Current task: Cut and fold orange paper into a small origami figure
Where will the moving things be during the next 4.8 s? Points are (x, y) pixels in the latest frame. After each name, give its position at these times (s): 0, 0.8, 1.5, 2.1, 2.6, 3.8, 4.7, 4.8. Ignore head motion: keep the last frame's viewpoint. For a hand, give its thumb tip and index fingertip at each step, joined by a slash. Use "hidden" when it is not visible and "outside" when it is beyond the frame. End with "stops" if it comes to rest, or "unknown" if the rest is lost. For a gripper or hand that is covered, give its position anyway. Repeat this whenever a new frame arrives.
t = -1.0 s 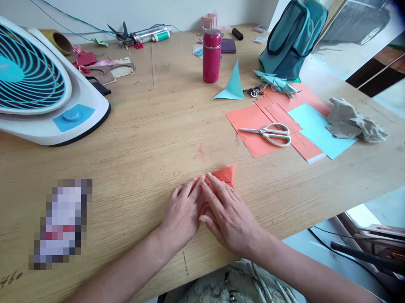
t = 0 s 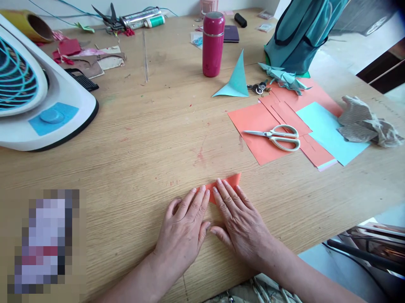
folded orange origami paper: (227, 187) (226, 195) (226, 195) (229, 197) (219, 186) (214, 191) (212, 182) (211, 181)
left hand: (207, 217)/(209, 193) (206, 218)/(209, 193) (203, 218)/(204, 192) (212, 194)/(209, 189) (212, 192)/(210, 187) (200, 180)/(198, 187) (174, 162)/(177, 165) (174, 163)/(178, 164)
right hand: (211, 226)/(212, 190) (245, 191)/(251, 163) (238, 197)/(243, 169) (242, 194)/(240, 173) (218, 196)/(211, 190) (221, 177)/(236, 191) (230, 165)/(230, 178) (229, 165)/(228, 177)

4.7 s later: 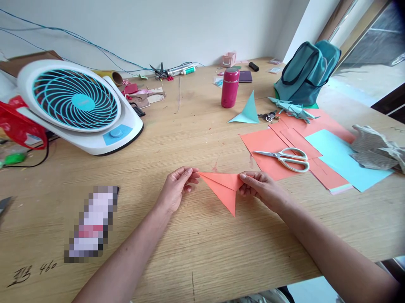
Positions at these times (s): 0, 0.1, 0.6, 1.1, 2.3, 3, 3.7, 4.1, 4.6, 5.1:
folded orange origami paper: (224, 188) (223, 186) (217, 190) (223, 209) (209, 207) (214, 206) (218, 211) (220, 213) (229, 212) (228, 208)
left hand: (196, 169)/(196, 173) (196, 169)/(198, 171) (199, 180)/(199, 176) (218, 198)/(222, 199) (209, 192)/(204, 175) (212, 201)/(206, 204) (216, 188)/(226, 207) (223, 206)/(229, 203) (223, 218)/(235, 205) (229, 221)/(227, 200)
right hand: (239, 175)/(239, 188) (239, 175)/(238, 187) (231, 186)/(230, 184) (230, 194)/(224, 188) (230, 222)/(230, 230) (238, 216)/(226, 210) (235, 215)/(232, 215) (234, 218)/(227, 215) (257, 256)/(240, 248) (241, 217)/(232, 203)

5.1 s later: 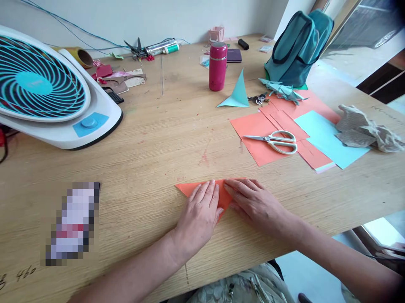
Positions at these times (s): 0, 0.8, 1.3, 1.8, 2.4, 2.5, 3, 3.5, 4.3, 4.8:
folded orange origami paper: (218, 194) (212, 194) (208, 195) (213, 192) (218, 191) (219, 190) (218, 190) (217, 191) (214, 191) (213, 192)
left hand: (220, 207)/(218, 187) (220, 214)/(216, 187) (220, 214)/(209, 186) (211, 206)/(213, 186) (216, 201)/(215, 182) (215, 199)/(215, 182) (215, 201)/(215, 182) (207, 196)/(213, 183) (203, 196)/(209, 185) (200, 194)/(208, 185)
right hand: (232, 202)/(222, 189) (220, 217)/(214, 182) (215, 210)/(208, 178) (226, 179)/(221, 171) (231, 169)/(234, 170) (230, 166)/(232, 167) (227, 170)/(225, 163) (227, 175)/(225, 167) (228, 176)/(224, 168) (230, 173)/(230, 169)

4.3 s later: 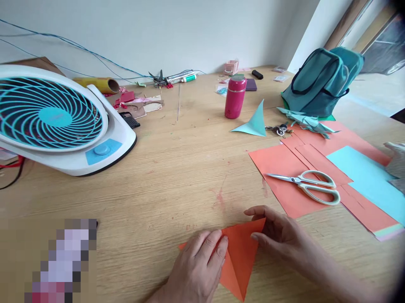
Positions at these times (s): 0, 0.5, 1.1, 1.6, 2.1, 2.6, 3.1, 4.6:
folded orange origami paper: (235, 252) (234, 255) (235, 253) (238, 257) (234, 256) (214, 213) (223, 218) (229, 251)
left hand: (220, 259)/(227, 239) (217, 259)/(226, 242) (237, 281)/(231, 238) (220, 245)/(227, 243) (221, 239)/(228, 242) (200, 225)/(210, 210) (215, 238)/(221, 218) (217, 242)/(227, 235)
right hand: (252, 231)/(246, 216) (256, 229)/(254, 219) (254, 223)/(255, 225) (210, 291)/(211, 238) outside outside/(317, 278) (259, 202)/(255, 193) (253, 220)/(251, 220)

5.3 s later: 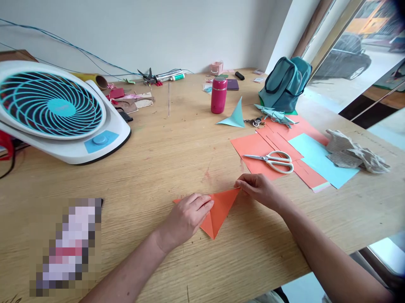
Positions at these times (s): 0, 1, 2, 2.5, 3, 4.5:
folded orange origami paper: (214, 210) (214, 215) (219, 213) (218, 216) (222, 219) (217, 209)
left hand: (206, 211)/(216, 205) (209, 214)/(217, 206) (213, 216)/(219, 205) (211, 203)/(217, 199) (216, 208)/(218, 203) (206, 200)/(209, 202)
right hand: (236, 182)/(237, 190) (232, 197)/(238, 199) (236, 195)/(235, 192) (233, 192)/(235, 195) (234, 190)/(236, 191) (232, 191)/(232, 176)

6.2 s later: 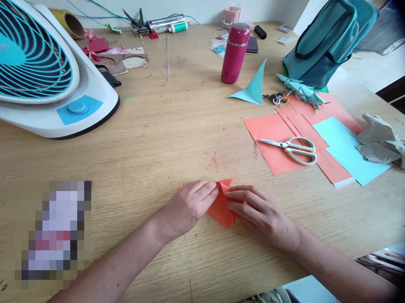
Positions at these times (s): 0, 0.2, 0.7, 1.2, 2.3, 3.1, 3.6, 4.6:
left hand: (210, 199)/(221, 190) (209, 199)/(221, 190) (209, 197)/(219, 190) (208, 199)/(221, 190) (210, 210)/(222, 199) (208, 207)/(217, 190) (207, 206)/(219, 190) (208, 200)/(223, 184)
right hand: (239, 211)/(225, 210) (238, 212)/(226, 211) (228, 192)/(226, 184) (230, 188)/(225, 193) (236, 208)/(219, 194) (239, 209)/(223, 199) (240, 211)/(226, 201) (240, 212)/(231, 205)

